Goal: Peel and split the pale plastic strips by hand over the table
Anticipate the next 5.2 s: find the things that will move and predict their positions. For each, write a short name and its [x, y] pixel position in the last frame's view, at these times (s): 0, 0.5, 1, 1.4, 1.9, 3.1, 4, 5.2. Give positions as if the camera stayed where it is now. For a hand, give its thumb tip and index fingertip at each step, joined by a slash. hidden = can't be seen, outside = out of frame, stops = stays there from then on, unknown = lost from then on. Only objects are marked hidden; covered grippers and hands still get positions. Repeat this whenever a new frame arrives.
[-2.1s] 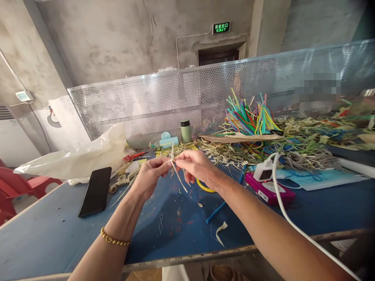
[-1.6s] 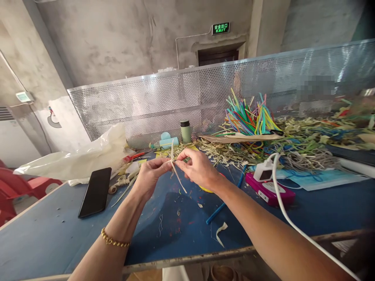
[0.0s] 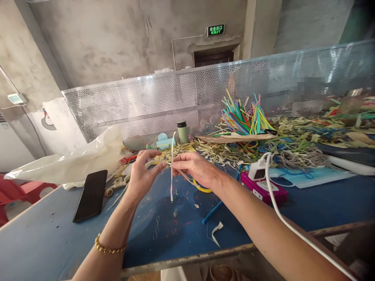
knotted pale plastic strips: [172, 165] [171, 159] [169, 161] [169, 163] [170, 163] [175, 173] [171, 171] [176, 178]
left hand: [165, 163]/[162, 156] [170, 163]/[173, 158] [171, 164]/[172, 169] [171, 165]/[169, 170] [171, 165]/[170, 171] [175, 176]/[179, 177] [171, 172]/[174, 175] [175, 179]/[177, 186]

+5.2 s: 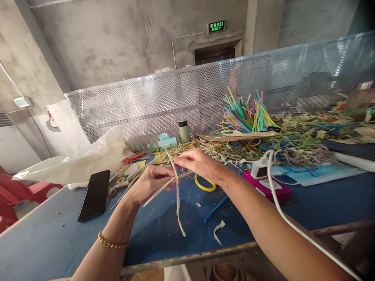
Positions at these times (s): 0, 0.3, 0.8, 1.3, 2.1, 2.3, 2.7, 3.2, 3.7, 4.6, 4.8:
knotted pale plastic strips: [177, 177] [180, 181] [178, 179] [177, 176] [166, 168] [166, 167] [166, 167] [162, 164] [162, 168] [172, 167] [172, 168]
left hand: [176, 178]/[179, 185] [180, 184]/[182, 189] [179, 180]/[181, 185] [177, 174]/[179, 187] [169, 164]/[168, 170] [169, 164]/[168, 168] [168, 160]/[170, 166] [165, 159]/[164, 165] [169, 161]/[165, 167] [174, 165]/[173, 174] [172, 164]/[169, 175]
right hand: [173, 160]/[179, 170] [172, 164]/[174, 169] [174, 166]/[175, 165] [172, 166]/[175, 166] [171, 165]/[169, 169] [170, 166]/[168, 168] [170, 166]/[169, 170] [167, 174]/[168, 178] [164, 170]/[164, 173] [178, 160]/[179, 162] [174, 159]/[177, 163]

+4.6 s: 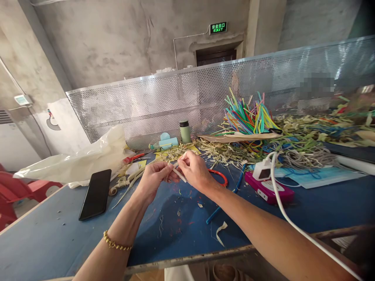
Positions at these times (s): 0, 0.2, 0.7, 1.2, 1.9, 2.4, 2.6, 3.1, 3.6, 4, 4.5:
knotted pale plastic strips: [174, 168] [174, 168] [170, 169] [169, 170] [174, 172] [174, 175] [175, 176] [172, 176] [172, 173] [171, 175] [170, 176]
left hand: [176, 165]/[175, 174] [174, 164]/[171, 175] [170, 163]/[168, 175] [170, 165]/[168, 173] [179, 170]/[176, 182] [179, 174]/[174, 185] [179, 175]/[173, 187] [174, 177]/[170, 183] [172, 173]/[170, 179] [171, 174]/[166, 181] [173, 176]/[168, 184]
right hand: [180, 161]/[181, 163] [176, 159]/[179, 163] [174, 173]/[178, 179] [174, 173]/[169, 173] [174, 165]/[174, 170] [175, 167]/[175, 171] [176, 167]/[176, 172] [181, 174]/[181, 177] [189, 176]/[186, 178] [187, 177]/[183, 178] [182, 171]/[179, 173]

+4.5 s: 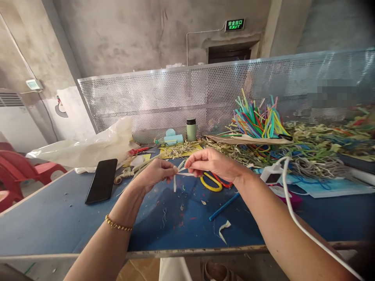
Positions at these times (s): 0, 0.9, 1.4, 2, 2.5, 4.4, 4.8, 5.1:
knotted pale plastic strips: [177, 171] [177, 169] [180, 169] [181, 173] [183, 172] [184, 165] stops
left hand: [180, 172]/[173, 179] [183, 169]/[181, 176] [186, 169]/[183, 179] [186, 174]/[183, 182] [186, 177]/[183, 181] [188, 167]/[187, 172] [188, 164]/[186, 175] [185, 162]/[184, 173]
right hand: [190, 167]/[186, 169] [181, 166]/[183, 169] [185, 167]/[187, 171] [185, 170]/[187, 175] [181, 167]/[183, 171] [184, 157]/[188, 166] [182, 166]/[185, 167] [182, 164]/[186, 167]

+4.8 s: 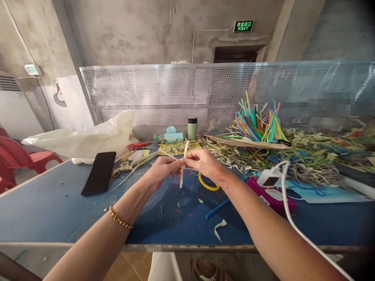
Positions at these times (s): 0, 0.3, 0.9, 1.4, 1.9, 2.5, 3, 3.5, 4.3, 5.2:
knotted pale plastic strips: [183, 162] [183, 162] [183, 162] [184, 162] [178, 159] [176, 159] [181, 158] [178, 156] stops
left hand: [188, 161]/[186, 172] [186, 160]/[184, 171] [187, 162]/[185, 167] [187, 163]/[184, 166] [181, 156]/[178, 157] [176, 155]/[174, 157] [184, 160]/[181, 158] [181, 154]/[179, 158] [177, 153]/[178, 157] [181, 156]/[178, 161]
right hand: [182, 163]/[185, 165] [182, 162]/[186, 165] [184, 160]/[187, 163] [184, 157]/[187, 161] [180, 164]/[186, 173] [181, 167]/[182, 173] [181, 159]/[182, 165] [178, 156]/[179, 160] [183, 153]/[184, 158] [184, 153]/[185, 156]

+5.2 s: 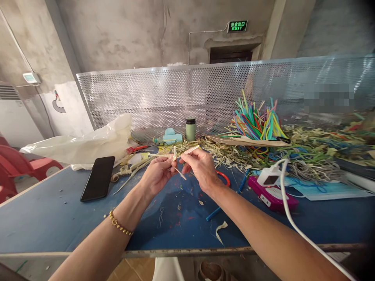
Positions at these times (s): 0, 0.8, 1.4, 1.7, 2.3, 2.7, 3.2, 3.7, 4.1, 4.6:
knotted pale plastic strips: [176, 158] [180, 159] [183, 161] [184, 161] [184, 162] [184, 163] [177, 159] [186, 173] stops
left hand: [179, 158]/[177, 164] [183, 158]/[183, 168] [184, 162]/[183, 166] [186, 163]/[183, 168] [187, 166]/[184, 170] [188, 167]/[184, 171] [182, 163]/[179, 166] [190, 178]/[187, 181] stops
right hand: [182, 155]/[183, 158] [179, 156]/[184, 160] [182, 154]/[186, 160] [182, 154]/[186, 160] [183, 153]/[187, 159] [183, 153]/[188, 160] [185, 150]/[188, 151] [179, 165]/[182, 168] [178, 164]/[182, 168] [179, 161]/[182, 165]

